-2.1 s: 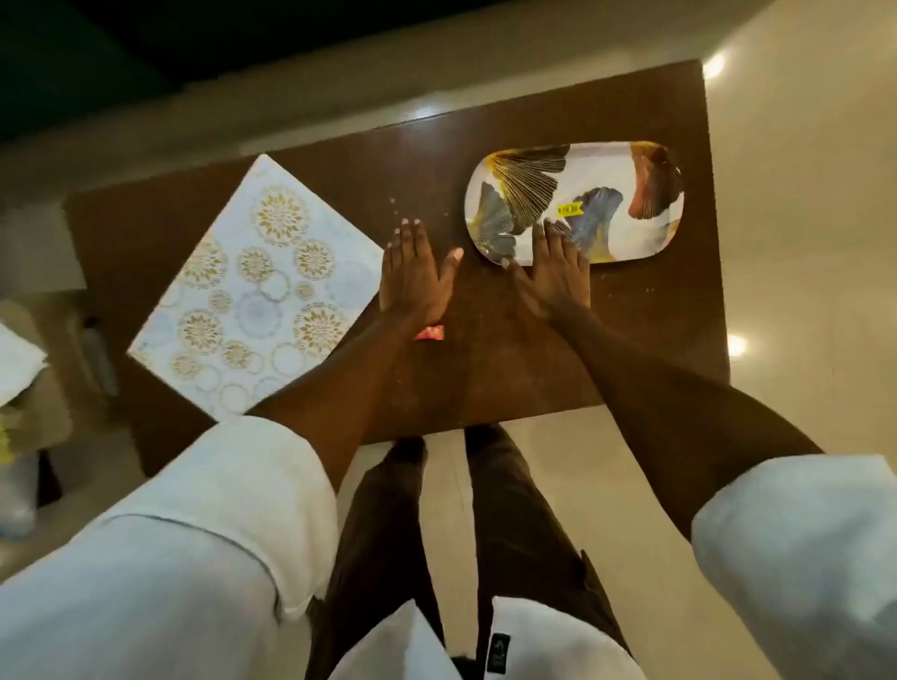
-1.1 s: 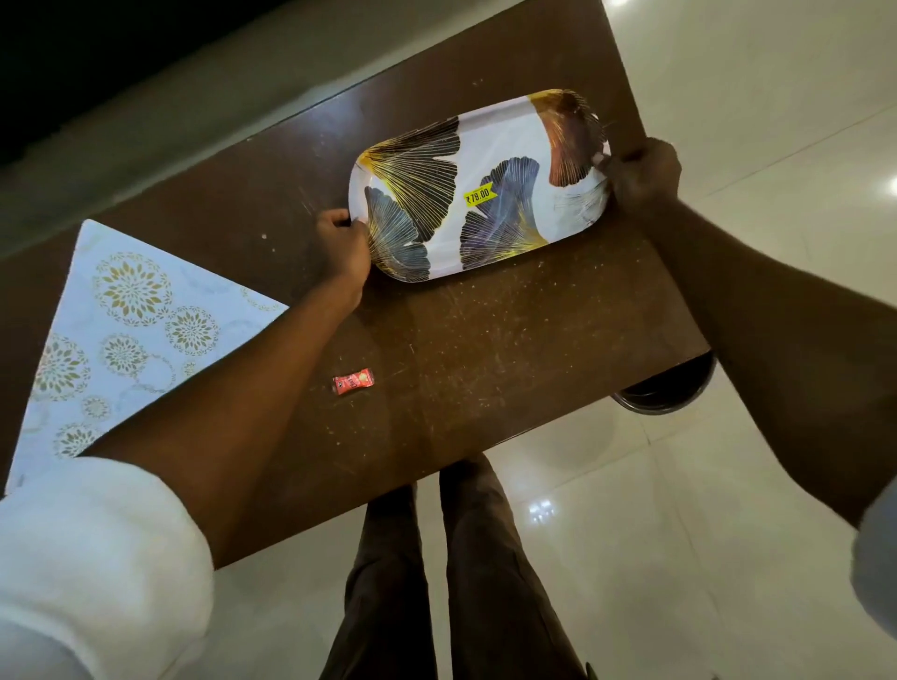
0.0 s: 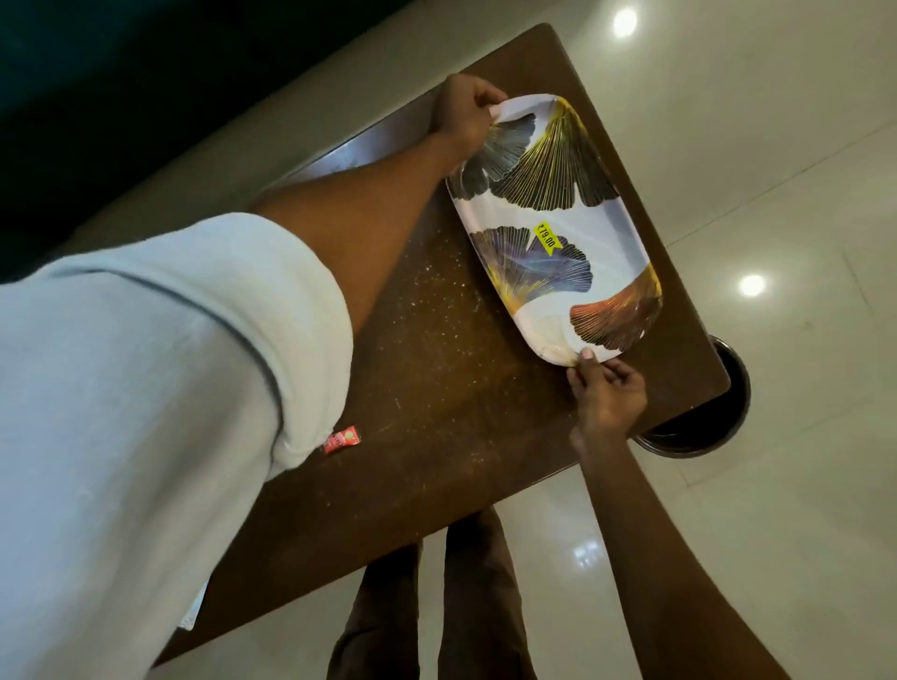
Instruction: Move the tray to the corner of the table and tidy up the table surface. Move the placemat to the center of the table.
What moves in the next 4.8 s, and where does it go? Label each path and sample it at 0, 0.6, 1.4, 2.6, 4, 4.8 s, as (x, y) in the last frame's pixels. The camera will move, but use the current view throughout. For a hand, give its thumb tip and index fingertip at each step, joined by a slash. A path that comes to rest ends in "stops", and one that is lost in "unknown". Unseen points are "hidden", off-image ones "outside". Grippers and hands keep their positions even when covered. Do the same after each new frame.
white and gold placemat: (195, 607) (195, 607) (195, 607) (84, 494) (267, 418) (277, 410)
small red candy wrapper: (341, 440) (341, 440) (528, 416) hidden (533, 416) (533, 416)
left hand: (490, 120)/(492, 114) (299, 435)/(300, 436) (510, 423)/(514, 405) (158, 517)/(89, 528) (274, 469)/(196, 424) (265, 470)/(187, 429)
right hand: (587, 351)/(602, 360) (370, 430)/(373, 417) (531, 427)/(540, 417) (175, 472)/(129, 409) (316, 447)/(319, 364) (307, 444)/(309, 360)

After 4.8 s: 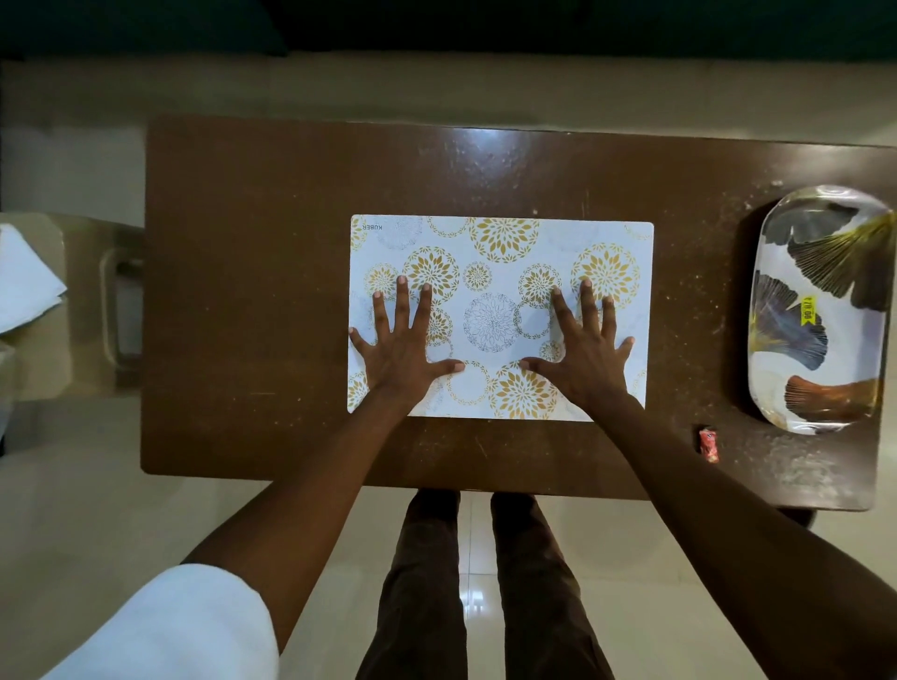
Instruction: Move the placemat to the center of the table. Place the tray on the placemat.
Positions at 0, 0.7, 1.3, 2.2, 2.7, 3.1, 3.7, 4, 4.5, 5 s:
leaf-patterned tray: (821, 308) (821, 308) (821, 308) (826, 311) (787, 268) (586, 210) (501, 317) (500, 319) (502, 321) (356, 334)
left hand: (468, 361)/(421, 286) (464, 357)/(421, 280) (677, 261)/(637, 177) (827, 189)/(831, 188) (693, 166)/(684, 158) (451, 173)/(447, 172) (384, 309)/(380, 306) (384, 311)/(379, 305) (384, 313)/(379, 308) (376, 307)/(368, 308)
right hand: (516, 360)/(559, 292) (514, 358)/(559, 291) (720, 290)/(810, 264) (799, 426)/(793, 430) (824, 375)/(821, 372) (689, 265)/(693, 255) (618, 332)/(620, 323) (618, 335)/(621, 326) (619, 335)/(622, 325) (632, 331)/(640, 332)

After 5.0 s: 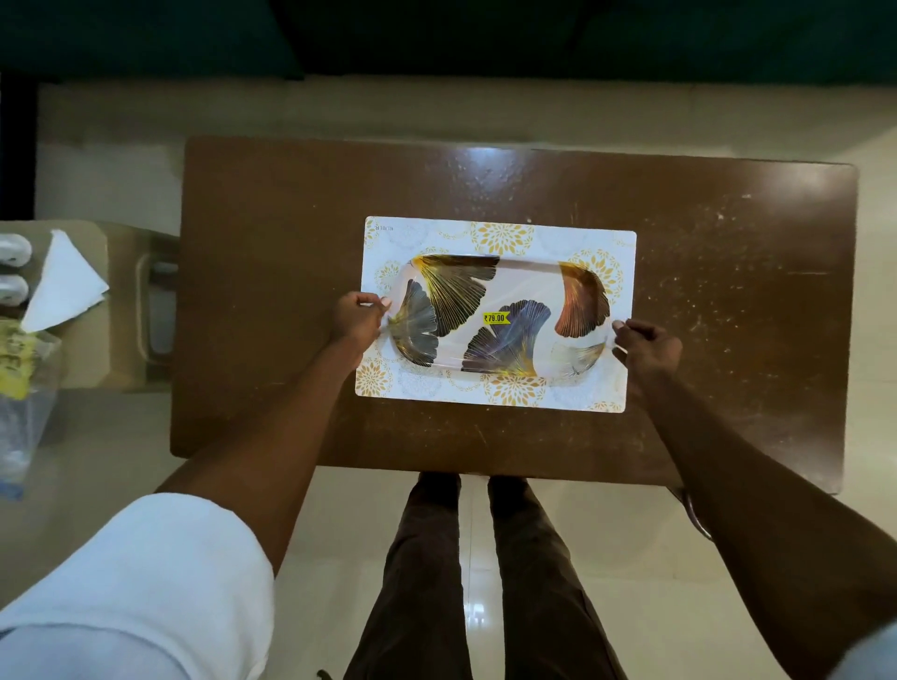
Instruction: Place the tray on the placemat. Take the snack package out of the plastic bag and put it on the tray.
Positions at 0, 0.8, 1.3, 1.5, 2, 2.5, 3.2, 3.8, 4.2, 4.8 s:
clear zip bag with blue seal: (25, 404) (25, 404) (25, 404) (25, 404) (25, 404) (25, 404) outside outside outside outside
right hand: (615, 327)/(624, 329) outside unknown

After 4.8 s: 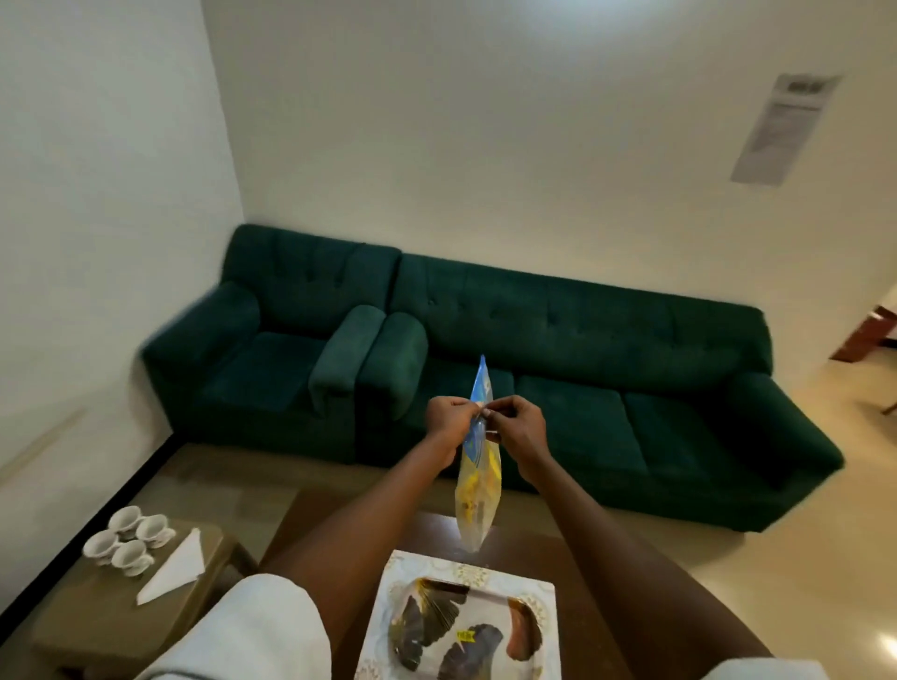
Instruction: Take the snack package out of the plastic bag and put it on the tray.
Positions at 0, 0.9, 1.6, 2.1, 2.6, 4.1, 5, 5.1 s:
clear zip bag with blue seal: (479, 463) (522, 484) (522, 490) (551, 511) (530, 531) (406, 526) (378, 527) (373, 539)
yellow snack packet: hidden hidden hidden hidden hidden (520, 509) (409, 580) (402, 573)
yellow snack packet: hidden hidden hidden hidden hidden (400, 519) (367, 538) (355, 547)
left hand: (484, 412)/(485, 417) (508, 431)/(503, 437) (523, 438)/(518, 444) (531, 459)/(529, 463) (517, 478)/(514, 482) (391, 487)/(388, 491) (345, 510)/(342, 512) (343, 516)/(340, 517)
right hand: (490, 414)/(493, 417) (582, 470)/(578, 477) (567, 431)/(569, 437) (516, 483)/(522, 485) (507, 506)/(510, 499) (528, 502)/(536, 504) (400, 572)/(408, 582) (413, 562)/(412, 574)

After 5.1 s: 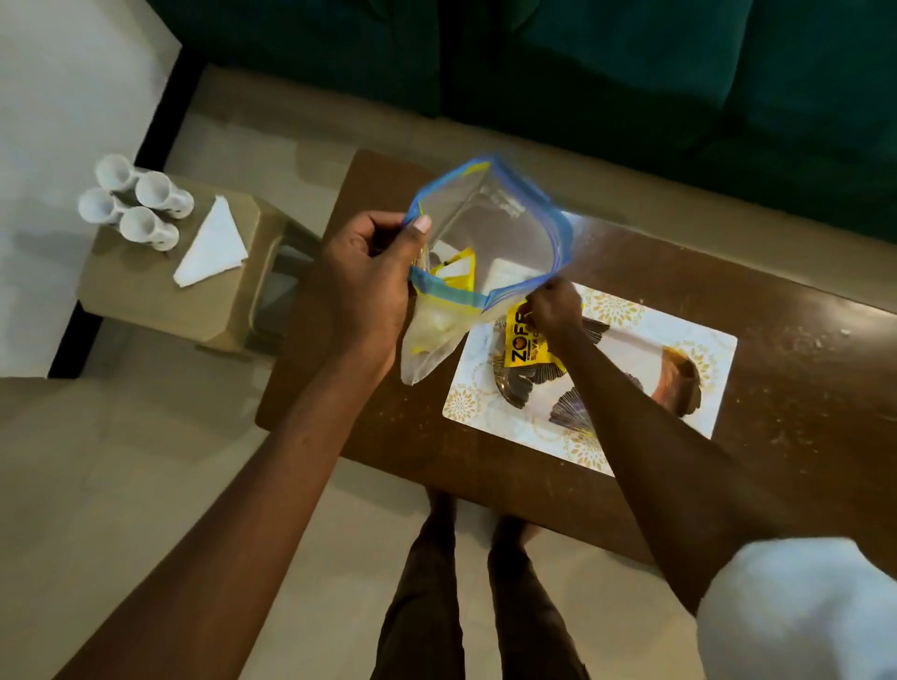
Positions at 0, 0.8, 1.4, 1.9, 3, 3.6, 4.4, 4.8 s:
clear zip bag with blue seal: (476, 259) outside hidden hidden (852, 289) (506, 312) (416, 334) (358, 313)
yellow snack packet: (448, 287) (638, 244) (877, 189) outside hidden (629, 411) (566, 406) (589, 399)
left hand: (421, 225)/(415, 227) (873, 327)/(818, 355) unknown
right hand: (536, 292)/(533, 308) (663, 359)/(690, 344) outside outside unknown

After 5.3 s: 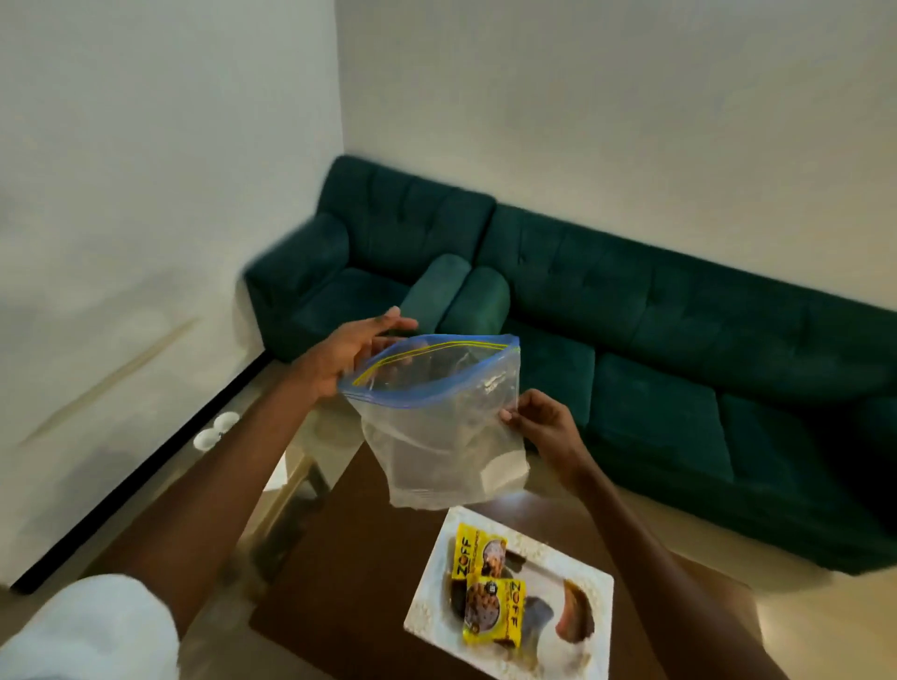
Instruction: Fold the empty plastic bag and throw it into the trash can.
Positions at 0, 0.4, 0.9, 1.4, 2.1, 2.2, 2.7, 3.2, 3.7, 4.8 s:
clear zip bag with blue seal: (440, 421) (570, 376) (617, 387) (614, 400) (598, 413) (600, 419) (615, 453) (637, 402) (645, 412) (883, 631)
left hand: (393, 311)/(413, 330) (520, 359)/(520, 356) (547, 351)/(543, 356) (551, 363)/(539, 357) (552, 395)/(552, 374) (554, 390)/(549, 376) (616, 401)/(602, 389) (610, 405)/(578, 374) (606, 421)/(616, 402) outside/(873, 606)
right hand: (511, 416)/(518, 419) (632, 382)/(630, 389) (696, 394)/(688, 399) (689, 399)/(684, 405) (660, 426)/(660, 407) (655, 436)/(659, 415) (612, 448)/(617, 411) (646, 408)/(639, 402) (662, 432)/(652, 423) outside/(872, 644)

